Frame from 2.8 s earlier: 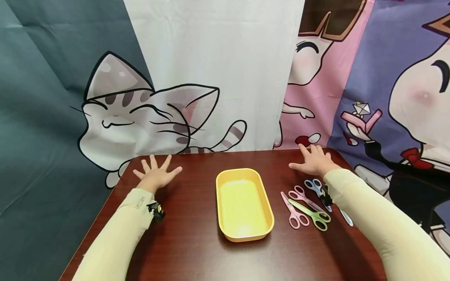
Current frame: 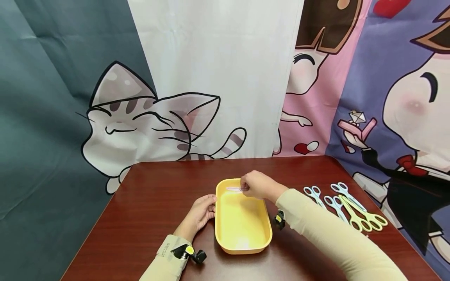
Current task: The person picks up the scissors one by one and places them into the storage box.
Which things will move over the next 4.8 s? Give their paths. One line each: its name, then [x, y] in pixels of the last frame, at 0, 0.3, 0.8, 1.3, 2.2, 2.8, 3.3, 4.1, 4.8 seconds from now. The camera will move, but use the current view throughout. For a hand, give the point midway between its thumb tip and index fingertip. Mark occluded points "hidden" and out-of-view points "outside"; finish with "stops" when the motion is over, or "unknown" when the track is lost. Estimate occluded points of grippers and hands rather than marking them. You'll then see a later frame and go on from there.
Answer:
pink scissors: [242, 191] [239, 193] [236, 196] [239, 199] [241, 200] stops
light blue scissors: [316, 197] [316, 197] [316, 197] [316, 197] [316, 197] [316, 197] [316, 197] [318, 198] [289, 179]
right hand: [244, 192] [239, 194] [238, 198] [237, 200] [240, 199] [279, 178] [317, 192] [321, 200] [289, 181]

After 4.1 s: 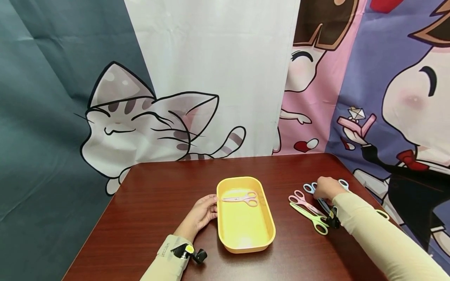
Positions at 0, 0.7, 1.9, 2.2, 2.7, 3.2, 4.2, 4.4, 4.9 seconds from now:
light blue scissors: [318, 196] [289, 177] [236, 206] [236, 209] [236, 210] [235, 209] [233, 213] stops
right hand: [321, 197] [289, 179] [241, 207] [241, 209] [242, 209] [240, 210] [292, 184] [300, 194] [304, 214]

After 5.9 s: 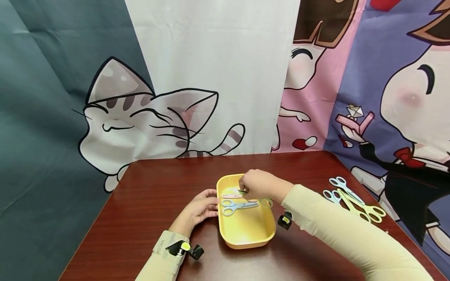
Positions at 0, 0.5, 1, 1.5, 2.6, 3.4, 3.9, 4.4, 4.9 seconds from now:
light green scissors: [255, 197] [245, 211] [244, 217] stops
light blue scissors: [345, 188] [345, 188] [345, 188] [345, 188] [345, 188] [345, 188] [345, 188] [346, 189] [330, 176]
right hand: [244, 197] [238, 213] [239, 218] [238, 219] [245, 202] unknown

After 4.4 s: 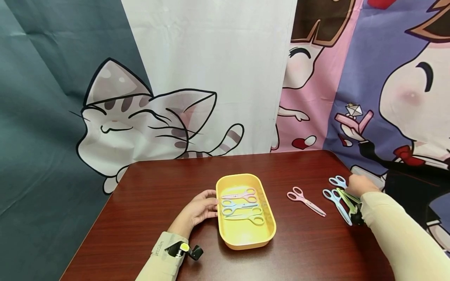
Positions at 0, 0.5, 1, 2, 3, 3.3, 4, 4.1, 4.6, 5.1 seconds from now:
light blue scissors: [345, 187] [330, 175] [278, 176] [241, 224] [241, 229] stops
pink scissors: [303, 199] [303, 199] [303, 199] [303, 199] [303, 199] [303, 199] [303, 199] [303, 199] [305, 201] [295, 192]
right hand: [353, 192] [334, 181] [283, 181] [249, 225] [247, 227] [255, 206] [303, 197] [305, 202] [311, 208] [301, 198]

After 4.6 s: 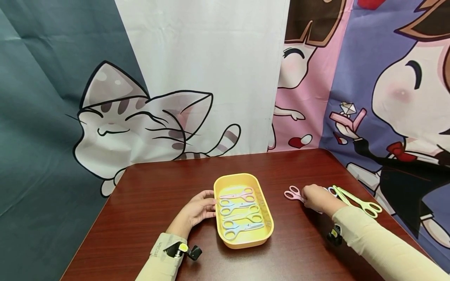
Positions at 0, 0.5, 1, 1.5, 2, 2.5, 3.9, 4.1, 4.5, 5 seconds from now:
pink scissors: [301, 198] [292, 190] [251, 180] [236, 192] [233, 195] stops
right hand: [307, 206] [297, 196] [256, 186] [240, 195] [236, 198] [236, 197] [343, 192] [348, 201] [349, 203] [332, 189]

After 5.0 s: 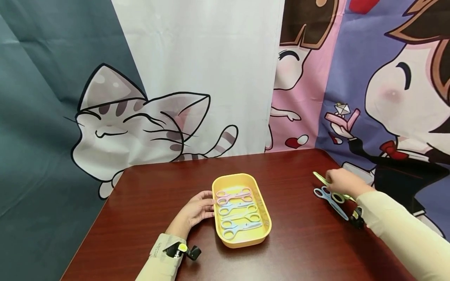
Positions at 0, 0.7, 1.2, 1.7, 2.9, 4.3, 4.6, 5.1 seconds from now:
light green scissors: [332, 188] [248, 190] [241, 204] stops
light blue scissors: [329, 200] [329, 200] [329, 200] [329, 200] [329, 200] [295, 184] [268, 184] [241, 200]
right hand: [328, 188] [246, 192] [237, 204] [239, 204] [319, 184] [298, 189] [271, 190] [245, 204]

